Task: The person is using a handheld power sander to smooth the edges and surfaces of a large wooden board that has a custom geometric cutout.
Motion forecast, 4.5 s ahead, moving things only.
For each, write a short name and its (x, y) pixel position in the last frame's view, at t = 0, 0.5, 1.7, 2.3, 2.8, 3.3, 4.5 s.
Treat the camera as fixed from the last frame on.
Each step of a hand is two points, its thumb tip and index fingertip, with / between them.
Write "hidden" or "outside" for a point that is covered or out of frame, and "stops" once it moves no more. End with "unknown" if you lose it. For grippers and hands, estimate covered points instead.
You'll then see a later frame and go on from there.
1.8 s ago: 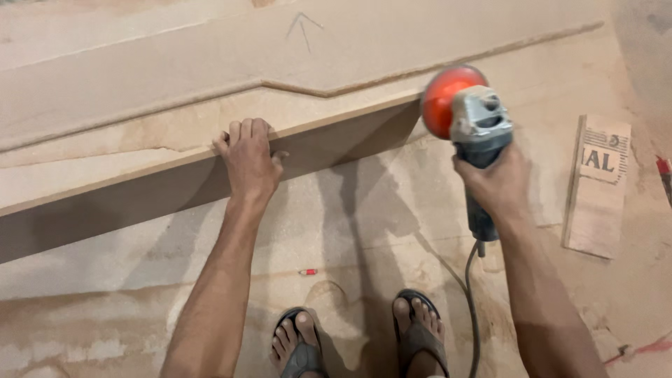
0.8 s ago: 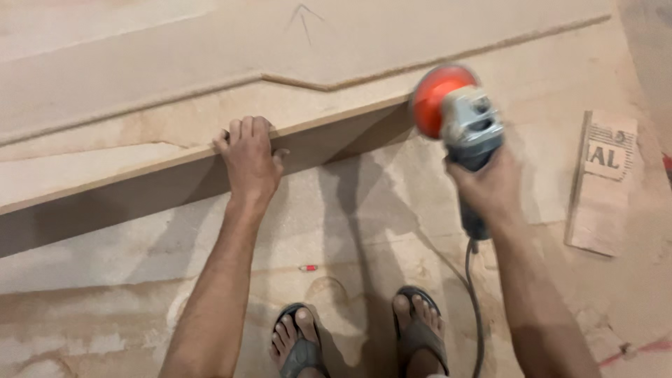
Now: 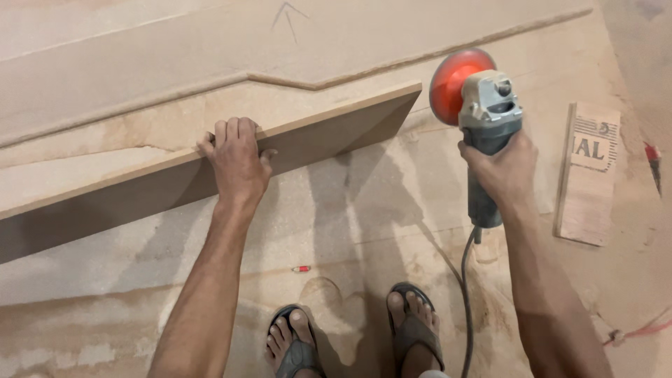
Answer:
power sander with orange disc: (486, 124) (525, 150) (563, 182) (425, 144) (359, 145) (339, 146) (544, 88)
long wooden board with angled cutout: (163, 189) (160, 189) (278, 156) (248, 152) (256, 158) (255, 163) (248, 159)
left hand: (273, 154)/(256, 129) (161, 193)/(128, 170) (276, 156)/(259, 127) (208, 148)/(183, 128) (249, 156)/(220, 136) (252, 161)/(223, 141) (236, 159)/(207, 151)
right hand: (464, 146)/(487, 132) (493, 163)/(507, 149) (534, 190)/(549, 177) (406, 172)/(437, 141) (349, 176)/(381, 145) (336, 177)/(369, 154) (519, 118)/(533, 100)

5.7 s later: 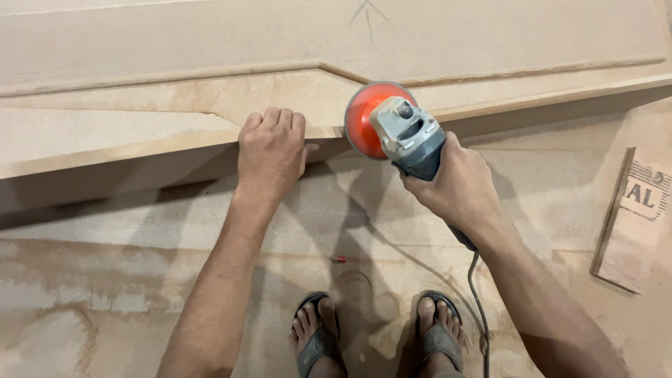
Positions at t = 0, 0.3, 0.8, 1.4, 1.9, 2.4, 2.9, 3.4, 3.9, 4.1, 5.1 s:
power sander with orange disc: (411, 143) (408, 142) (463, 141) outside (477, 142) (417, 141) (411, 140) (573, 127) outside (564, 131) (389, 140)
long wooden board with angled cutout: (320, 147) (321, 147) (322, 150) (321, 153) (323, 152) (322, 154) (318, 154) (316, 154) (316, 152) (307, 147) (308, 137)
left hand: (312, 147)/(293, 131) (311, 149)/(292, 132) (309, 152)/(292, 135) (303, 157)/(282, 147) (310, 156)/(296, 140) (310, 156)/(293, 132) (308, 156)/(295, 136) (302, 162)/(284, 149) (300, 151)/(279, 139) (296, 133)/(272, 111) (295, 116)/(277, 84)
right hand: (405, 176)/(440, 157) (403, 177)/(437, 158) (452, 174)/(488, 146) (649, 136)/(669, 122) (461, 173)/(477, 143) (422, 177)/(444, 140) (419, 180)/(444, 145) (554, 163)/(574, 133) (637, 139)/(653, 129) (526, 155)/(550, 131) (380, 175)/(412, 146)

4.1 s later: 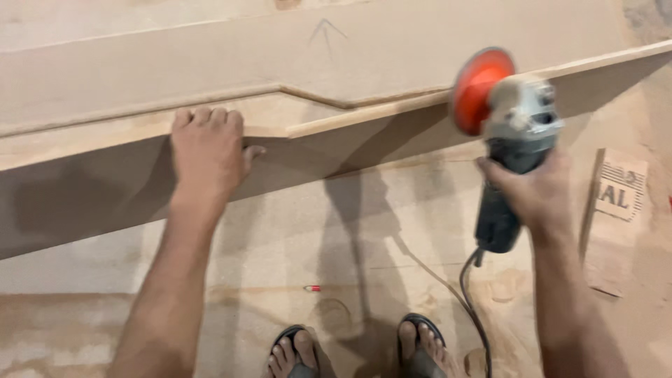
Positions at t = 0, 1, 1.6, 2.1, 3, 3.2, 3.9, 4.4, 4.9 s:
power sander with orange disc: (517, 134) (354, 152) (352, 148) (408, 140) (550, 122) (439, 139) (352, 147) (357, 148) (477, 138)
long wooden board with angled cutout: (273, 163) (274, 153) (272, 153) (274, 156) (266, 159) (270, 154) (274, 147) (273, 149) (272, 158)
left hand: (261, 150)/(234, 129) (259, 133)/(238, 103) (263, 138)/(238, 109) (263, 142)/(246, 116) (252, 144)/(232, 127) (258, 137)/(239, 111) (262, 125)/(241, 97) (267, 131)/(243, 97) (260, 142)/(244, 117)
right hand: (484, 160)/(505, 135) (347, 187)/(377, 157) (346, 185)/(376, 155) (388, 172)/(422, 146) (516, 142)/(550, 124) (419, 170)/(451, 147) (348, 179)/(376, 148) (354, 178)/(381, 144) (456, 160)/(487, 134)

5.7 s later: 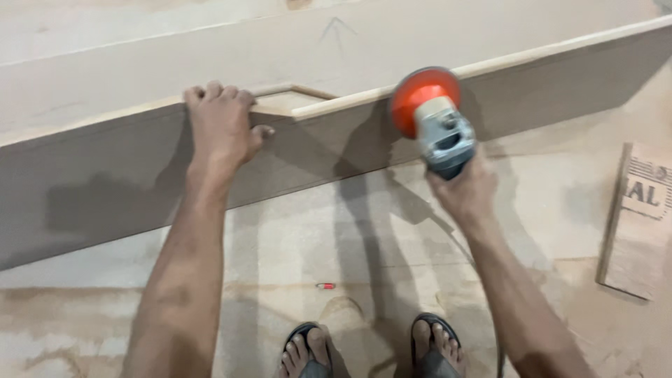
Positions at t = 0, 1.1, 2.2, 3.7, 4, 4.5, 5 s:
power sander with orange disc: (444, 139) (356, 156) (593, 102) (379, 146) (471, 125) (627, 89) (437, 155)
left hand: (271, 132)/(251, 104) (270, 136)/(247, 108) (265, 145)/(242, 120) (277, 138)/(253, 101) (271, 136)/(249, 106) (268, 145)/(248, 119) (277, 144)/(261, 120)
right hand: (428, 166)/(460, 142) (349, 183)/(379, 145) (560, 126)/(581, 114) (376, 170)/(401, 132) (453, 150)/(485, 119) (588, 110)/(615, 76) (420, 182)/(452, 155)

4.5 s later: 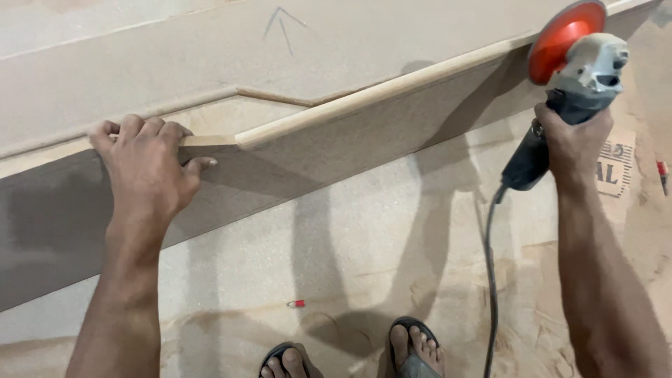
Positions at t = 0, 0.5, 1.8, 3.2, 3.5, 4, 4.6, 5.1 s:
power sander with orange disc: (575, 89) (393, 166) (462, 138) (320, 172) (418, 145) (502, 123) (326, 159) (372, 151)
long wooden board with angled cutout: (224, 184) (232, 180) (229, 181) (238, 176) (232, 179) (231, 177) (232, 168) (232, 170)
left hand: (207, 166)/(179, 138) (216, 165)/(192, 142) (214, 169)/(192, 144) (224, 168)/(200, 148) (220, 173)/(201, 150) (216, 164)/(195, 143) (218, 148)/(188, 124) (217, 155)/(191, 131)
right hand: (539, 112)/(563, 75) (377, 196)/(408, 165) (441, 163)/(470, 139) (319, 205)/(345, 169) (401, 180)/(431, 149) (475, 151)/(502, 125) (327, 191)/(350, 152) (365, 181)/(388, 145)

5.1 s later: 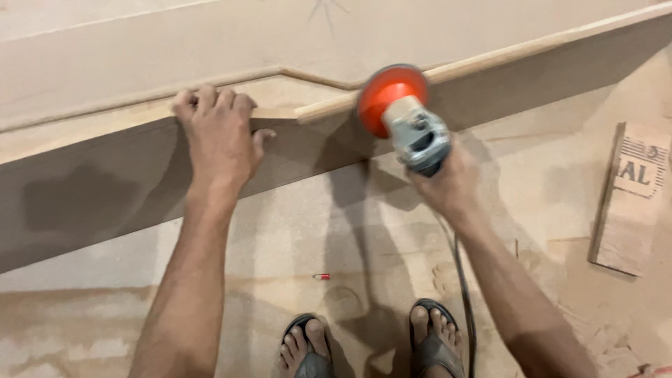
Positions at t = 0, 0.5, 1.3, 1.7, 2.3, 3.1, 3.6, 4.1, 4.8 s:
power sander with orange disc: (417, 139) (579, 109) (382, 145) (381, 144) (547, 112) (378, 134) (403, 131) (622, 89) (376, 116)
long wooden board with angled cutout: (281, 149) (282, 152) (294, 146) (296, 148) (293, 151) (295, 150) (294, 149) (288, 149) (284, 131)
left hand: (268, 134)/(247, 109) (269, 140)/(249, 113) (285, 139)/(268, 122) (289, 141)/(271, 122) (277, 146)/(269, 128) (289, 144)/(271, 126) (277, 143)/(271, 123) (278, 148)/(262, 130) (273, 113)/(252, 86)
right hand: (407, 168)/(434, 134) (541, 133)/(576, 112) (374, 181)/(411, 157) (376, 181)/(412, 152) (516, 134)/(534, 112) (374, 173)/(407, 148) (395, 166)/(425, 134) (573, 118)/(593, 97) (365, 148)/(402, 127)

